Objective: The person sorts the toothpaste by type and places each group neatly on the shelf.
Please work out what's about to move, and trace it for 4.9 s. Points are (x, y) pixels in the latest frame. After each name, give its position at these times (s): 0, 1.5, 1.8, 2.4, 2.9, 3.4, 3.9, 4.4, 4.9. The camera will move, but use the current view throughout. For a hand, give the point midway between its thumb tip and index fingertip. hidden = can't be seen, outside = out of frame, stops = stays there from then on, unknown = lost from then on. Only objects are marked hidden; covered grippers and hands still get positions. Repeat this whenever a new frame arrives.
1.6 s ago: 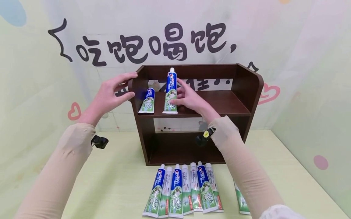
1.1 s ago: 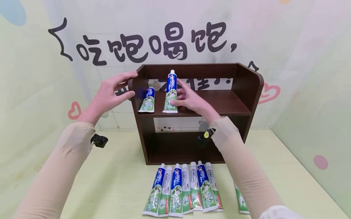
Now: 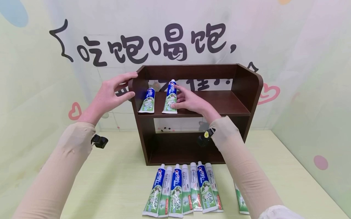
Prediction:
right hand: (167, 95) (165, 100) (165, 100) (165, 100) (166, 96) (177, 105) (187, 121) (193, 132) (196, 143)

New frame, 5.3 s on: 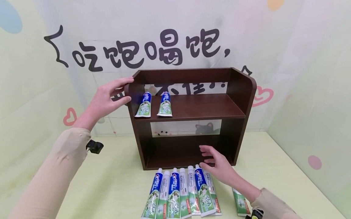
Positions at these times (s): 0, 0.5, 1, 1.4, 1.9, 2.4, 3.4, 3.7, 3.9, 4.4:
white and green toothpaste tube: (212, 190) (212, 190) (212, 190) (212, 190) (212, 190) (216, 200) (217, 200) (217, 200) (217, 196) (217, 196)
right hand: (193, 155) (192, 166) (192, 174) (191, 177) (192, 180) (193, 181) (193, 181) (193, 181) stops

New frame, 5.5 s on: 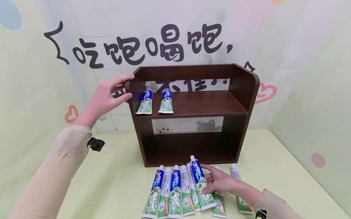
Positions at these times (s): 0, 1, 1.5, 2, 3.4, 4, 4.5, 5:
blue and green toothpaste tube: (201, 184) (200, 164) (200, 154) (200, 138) (191, 93) (189, 93) stops
right hand: (195, 176) (194, 157) (194, 148) (195, 134) (187, 90) (184, 91) (185, 93) (185, 95)

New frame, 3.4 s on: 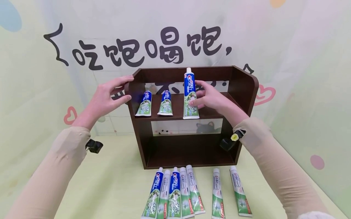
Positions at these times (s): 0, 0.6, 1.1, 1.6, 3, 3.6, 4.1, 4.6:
blue and green toothpaste tube: (190, 94) (188, 95) (188, 97) (188, 98) (188, 103) stops
right hand: (186, 92) (184, 93) (184, 95) (184, 97) (182, 101) stops

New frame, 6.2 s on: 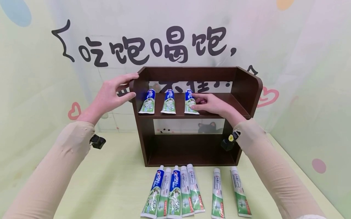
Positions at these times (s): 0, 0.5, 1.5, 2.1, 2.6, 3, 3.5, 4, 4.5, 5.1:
right hand: (185, 101) (185, 98) (174, 107) (170, 124) (168, 136) (167, 146) (166, 156) (167, 164) (168, 172) (173, 178)

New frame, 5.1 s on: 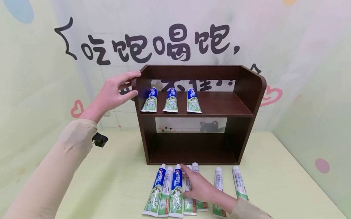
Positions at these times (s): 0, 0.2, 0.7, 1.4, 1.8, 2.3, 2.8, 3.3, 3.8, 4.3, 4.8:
blue and green toothpaste tube: (177, 191) (177, 191) (177, 191) (176, 190) (178, 190) (179, 189) (184, 181) (190, 164) (200, 143) (208, 120) (214, 99)
white and green toothpaste tube: (189, 189) (192, 189) (197, 188) (198, 192) stops
right hand: (174, 177) (176, 178) (180, 179) (168, 179) (170, 179) (171, 176) (175, 167) (182, 151) (192, 132) (201, 111) (208, 91)

